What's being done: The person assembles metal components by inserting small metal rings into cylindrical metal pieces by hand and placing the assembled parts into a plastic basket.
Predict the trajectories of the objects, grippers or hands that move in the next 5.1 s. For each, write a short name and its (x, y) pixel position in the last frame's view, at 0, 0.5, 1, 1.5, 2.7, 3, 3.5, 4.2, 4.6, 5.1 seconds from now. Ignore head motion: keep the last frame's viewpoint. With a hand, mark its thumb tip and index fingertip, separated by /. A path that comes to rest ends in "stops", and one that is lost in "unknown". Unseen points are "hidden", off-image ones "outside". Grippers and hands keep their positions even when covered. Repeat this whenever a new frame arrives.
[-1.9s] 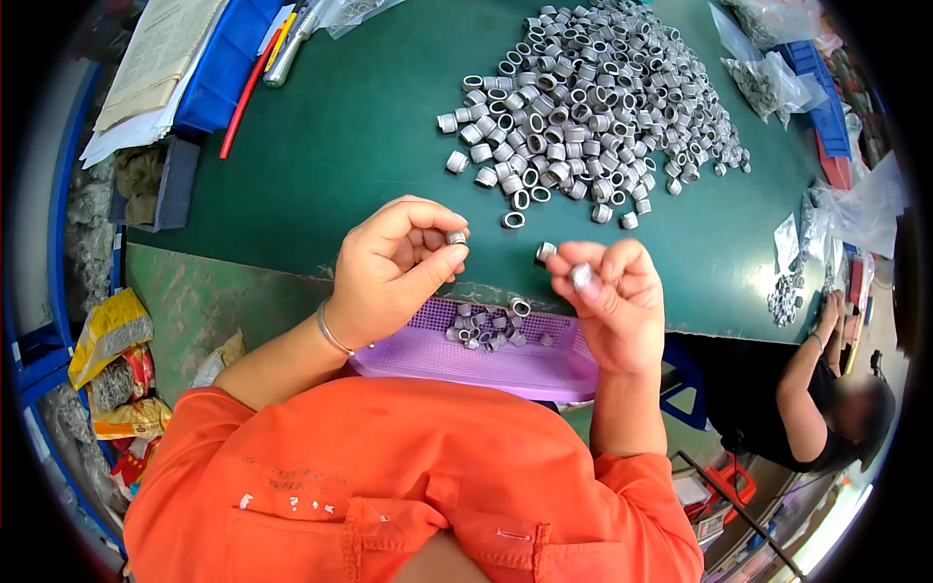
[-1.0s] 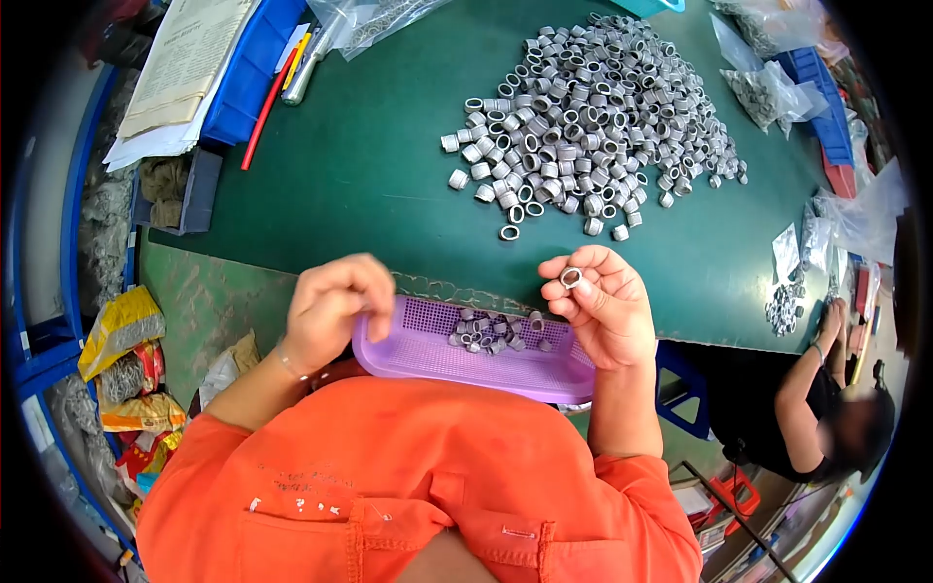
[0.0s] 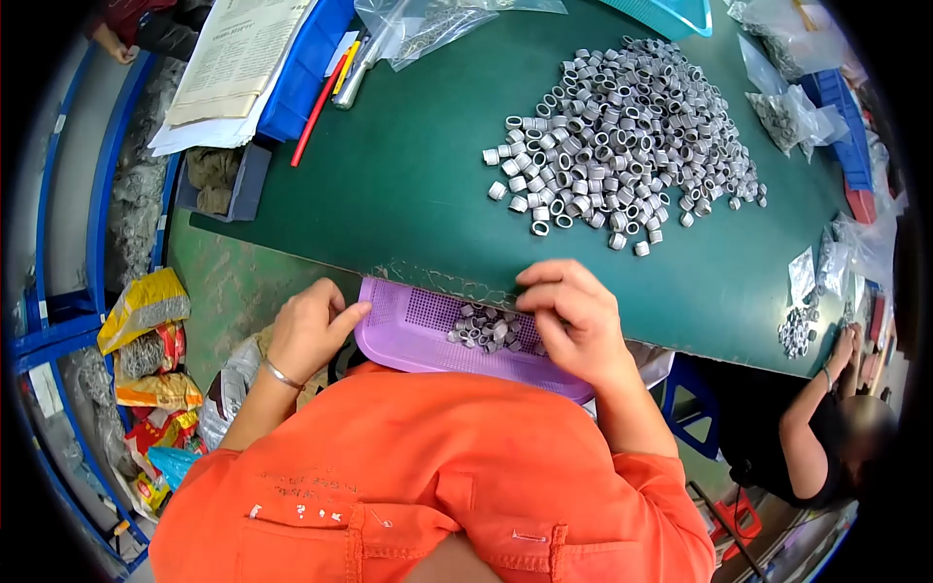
small metal sleeve: hidden hidden hidden (486, 280) (490, 278) (472, 289) (470, 295) (465, 302) hidden hidden
small metal sleeve: hidden hidden hidden (552, 255) (541, 272) (500, 294) (487, 298) hidden hidden hidden
small metal sleeve: hidden hidden hidden (506, 245) (506, 245) (506, 245) (506, 245) (506, 245) (509, 245) (514, 276)
small metal sleeve: hidden hidden hidden (524, 244) (524, 244) (524, 244) (524, 244) (524, 244) (528, 245) (537, 277)
left hand: (368, 308)/(341, 312) (489, 208)/(491, 171) (510, 218)/(504, 185) (470, 250)/(472, 221) (480, 292)/(491, 263) (457, 286)/(470, 272) (451, 285)/(466, 282) (455, 296)/(469, 294) (500, 263)/(509, 239) (501, 283)/(516, 267)
right hand: (544, 295)/(533, 291) (521, 297)/(519, 286) (532, 262)/(531, 233) (552, 265)/(553, 244) (535, 283)/(545, 258) (501, 308)/(517, 271) (489, 311)/(504, 277) (516, 317)/(510, 309) (533, 259)/(537, 241) (546, 286)/(543, 263)

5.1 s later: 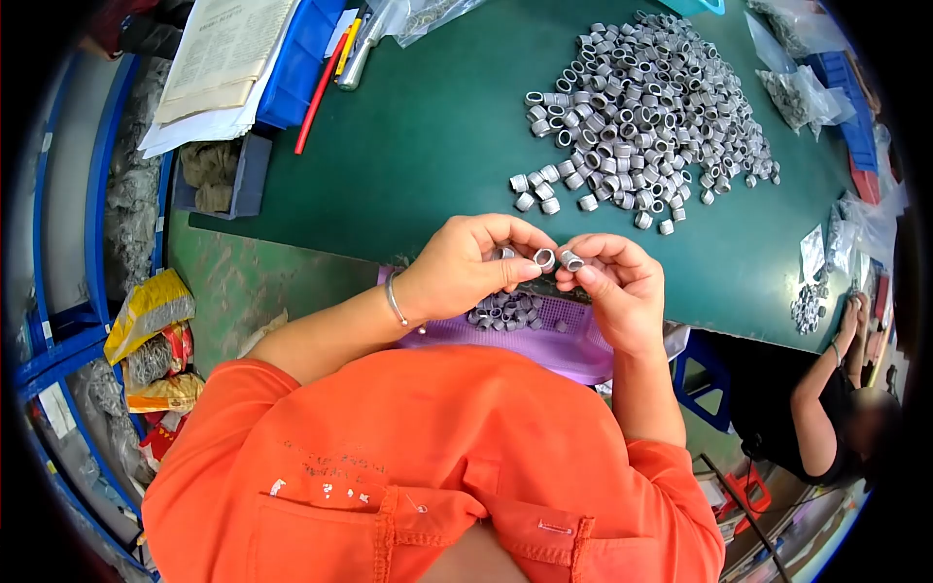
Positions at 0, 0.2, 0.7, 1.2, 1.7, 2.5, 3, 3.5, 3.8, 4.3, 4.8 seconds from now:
small metal sleeve: (544, 259) (526, 298) hidden hidden hidden hidden hidden hidden hidden hidden hidden
small metal sleeve: (570, 261) (546, 307) hidden hidden hidden hidden hidden hidden hidden hidden hidden
small metal sleeve: (525, 201) (525, 201) (521, 213) (537, 250) (517, 279) hidden hidden hidden hidden hidden hidden
small metal sleeve: (588, 203) (588, 203) (581, 230) (567, 251) (548, 284) hidden hidden hidden hidden hidden hidden
small metal sleeve: hidden hidden hidden hidden hidden (508, 234) (490, 228) (507, 236) (508, 268) hidden hidden
small metal sleeve: (550, 206) (550, 206) (550, 206) (550, 206) (550, 206) (565, 239) hidden hidden hidden hidden hidden
small metal sleeve: hidden hidden hidden hidden hidden (542, 188) (542, 188) (550, 236) (548, 256) hidden hidden
small metal sleeve: hidden hidden hidden hidden hidden (527, 161) (527, 161) (527, 161) (527, 161) (528, 182) (525, 226)
left hand: (533, 268)/(547, 250) (517, 303)/(535, 289) (523, 224)/(533, 196) (524, 253)/(541, 237) (514, 299)/(516, 266) (515, 243)/(530, 229) (487, 222)/(506, 215) (485, 227)/(506, 225) (492, 262)/(504, 255) (524, 187)/(532, 169) (519, 236)/(524, 215)
right hand: (579, 269)/(576, 246) (561, 309)/(559, 294) (577, 241)/(587, 220) (580, 251)/(566, 226) (565, 282)/(561, 273) (580, 238)/(562, 217) (557, 243)/(541, 232) (553, 238)/(548, 221) (552, 260)/(547, 243) (563, 216)/(550, 179) (549, 235)/(555, 214)

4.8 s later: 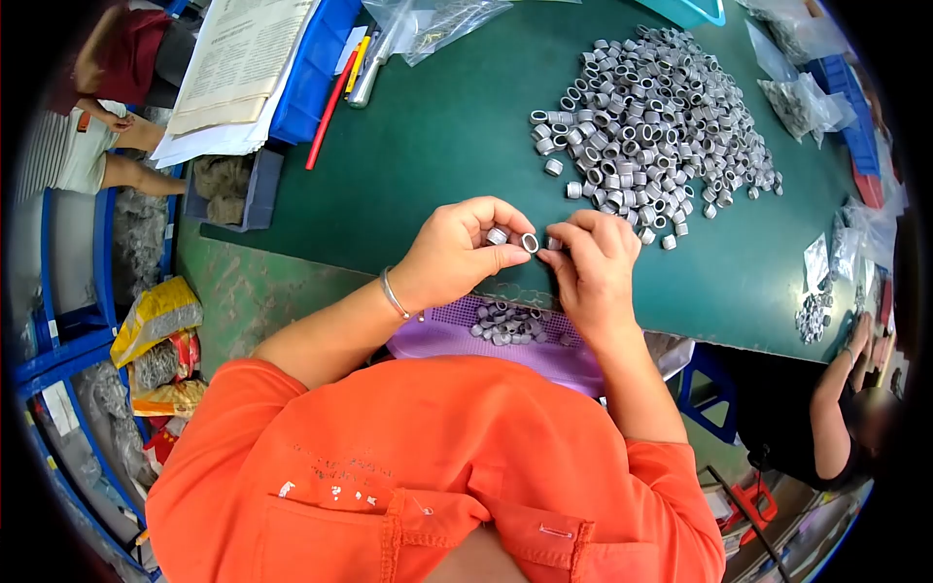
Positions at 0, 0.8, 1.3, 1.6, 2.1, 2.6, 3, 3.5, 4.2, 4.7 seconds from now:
small metal sleeve: (529, 243) (522, 319) hidden hidden hidden hidden hidden hidden hidden hidden
small metal sleeve: hidden (568, 241) (565, 250) (558, 263) (548, 292) hidden hidden hidden hidden hidden
small metal sleeve: hidden (579, 251) (599, 254) (591, 263) (566, 303) hidden hidden hidden hidden hidden
left hand: (524, 253)/(529, 232) (515, 327)/(525, 308) (560, 261)/(573, 234) (548, 265)/(562, 247) (536, 292)/(542, 279) (536, 146)/(541, 120) (532, 210)/(544, 190) (559, 236)/(567, 213) (532, 236)/(540, 235) (535, 247)/(543, 231)
right hand: (553, 252)/(558, 231) (551, 324)/(542, 313) (589, 268)/(597, 240) (608, 260)/(590, 245) (579, 293)/(561, 290) (586, 217)/(580, 187) (584, 252)/(575, 232) (590, 234)/(584, 211) (568, 258)/(583, 244) unknown

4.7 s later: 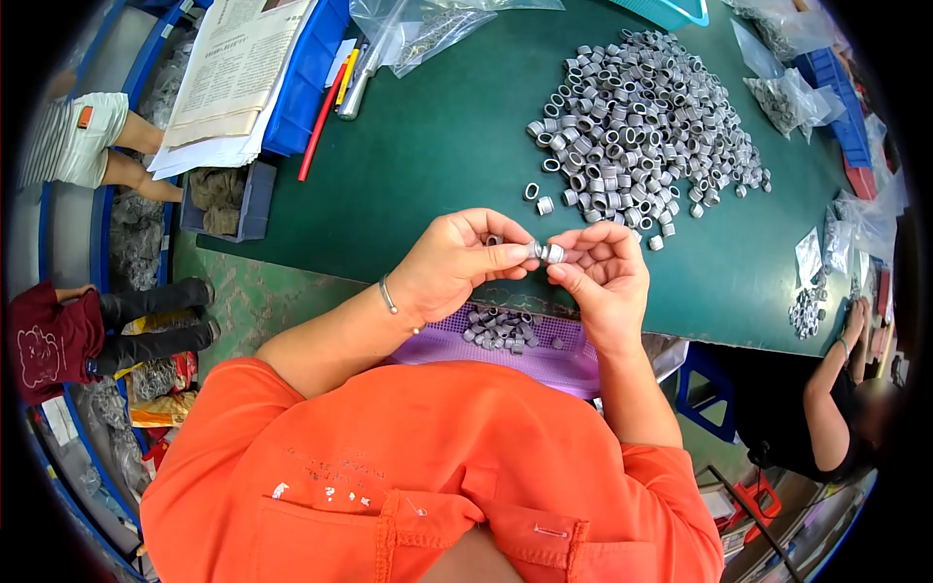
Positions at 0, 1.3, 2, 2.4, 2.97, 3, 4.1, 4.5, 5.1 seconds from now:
small metal sleeve: (536, 251) (517, 314) hidden hidden hidden hidden hidden hidden hidden
small metal sleeve: (532, 191) (532, 191) (536, 242) (535, 245) hidden hidden hidden hidden hidden
small metal sleeve: (544, 206) (544, 206) (562, 242) (560, 243) hidden hidden hidden hidden hidden
left hand: (520, 252)/(528, 236) (516, 321)/(520, 305) (530, 243)/(539, 229) (525, 254)/(533, 230) (509, 339)/(508, 319) (510, 335)/(511, 313) (510, 288)/(527, 266) (506, 284)/(527, 262) (522, 265)/(532, 241)

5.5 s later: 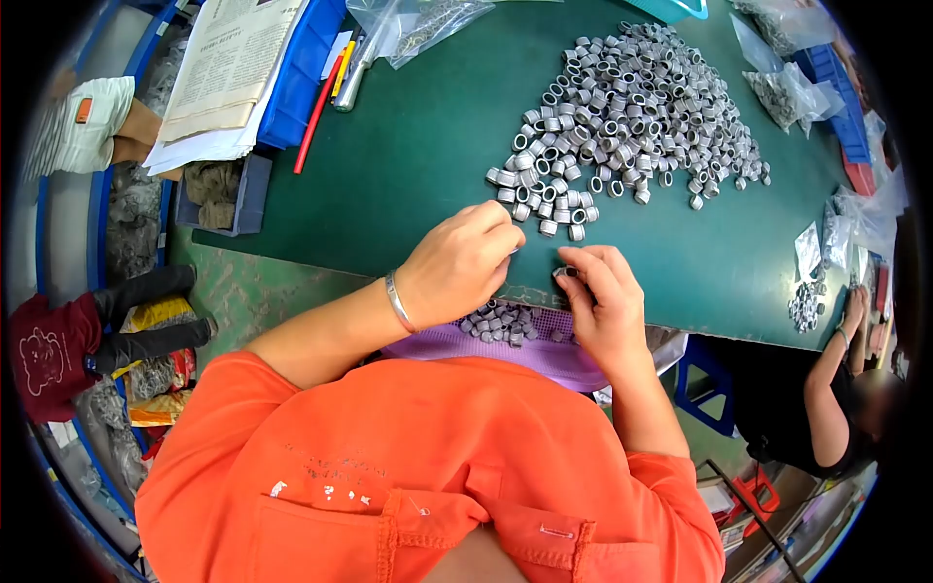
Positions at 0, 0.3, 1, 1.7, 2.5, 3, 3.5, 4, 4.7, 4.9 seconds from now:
small metal sleeve: (564, 273) (571, 265) (556, 260) (544, 261) hidden hidden hidden hidden hidden hidden
small metal sleeve: hidden hidden hidden hidden (505, 246) (534, 266) (528, 299) hidden hidden hidden
small metal sleeve: hidden hidden hidden (486, 218) (486, 218) (481, 232) (492, 231) (487, 236) (521, 261) hidden
small metal sleeve: hidden hidden hidden hidden hidden hidden (577, 231) (548, 239) (556, 262) (528, 313)
left hand: (504, 253)/(515, 243) (499, 254)/(515, 234) (533, 261)/(537, 245) (525, 254)/(540, 249) (466, 229)/(473, 207) (485, 241)/(486, 222) (485, 240)/(493, 222) (487, 248)/(495, 225) (507, 260)/(516, 251) (510, 319)/(512, 306)
right hand: (568, 277)/(569, 259) (578, 269)/(568, 249) (551, 278)/(583, 249) (536, 272)/(573, 239) (532, 290)/(528, 285) (537, 277)/(546, 242) (546, 305)/(540, 296) (553, 248)/(552, 233) (575, 254)/(551, 247) (549, 307)/(547, 296)

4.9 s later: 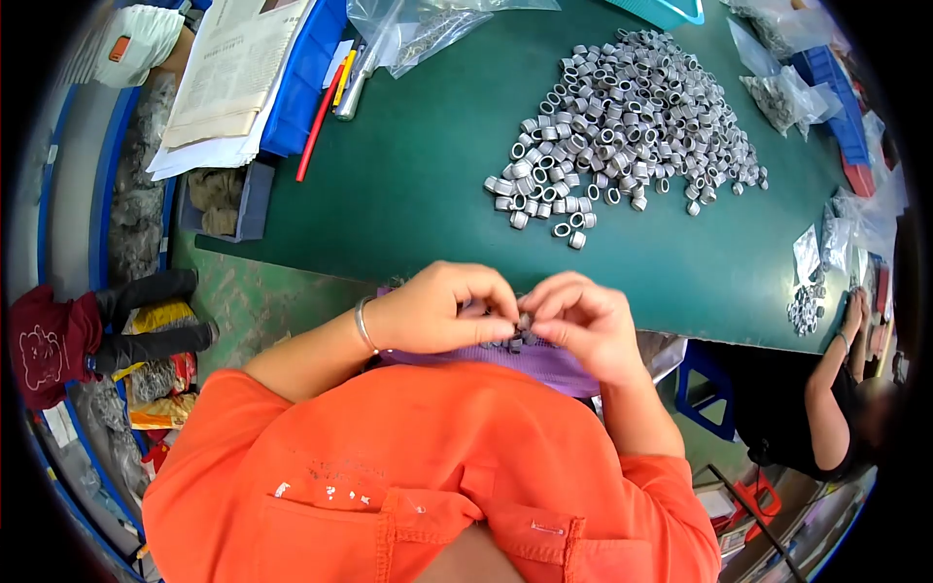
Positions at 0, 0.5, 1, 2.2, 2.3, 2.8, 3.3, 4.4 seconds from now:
small metal sleeve: hidden (568, 227) (536, 259) hidden hidden hidden hidden hidden
small metal sleeve: (577, 239) (596, 258) (574, 287) (564, 265) (570, 266) hidden hidden hidden
left hand: (507, 325)/(509, 313) (547, 249)/(558, 231) (527, 252)/(544, 243) (510, 327)/(511, 323) (512, 320)/(514, 313) (546, 282)/(549, 260) (496, 257)/(501, 249) (535, 265)/(539, 249)
right hand: (545, 313)/(543, 302) (590, 263)/(595, 236) (586, 290)/(585, 274) (587, 263)/(574, 250) (591, 262)/(575, 250) (567, 266)/(560, 250) (818, 106)/(823, 101) (568, 266)/(608, 235)

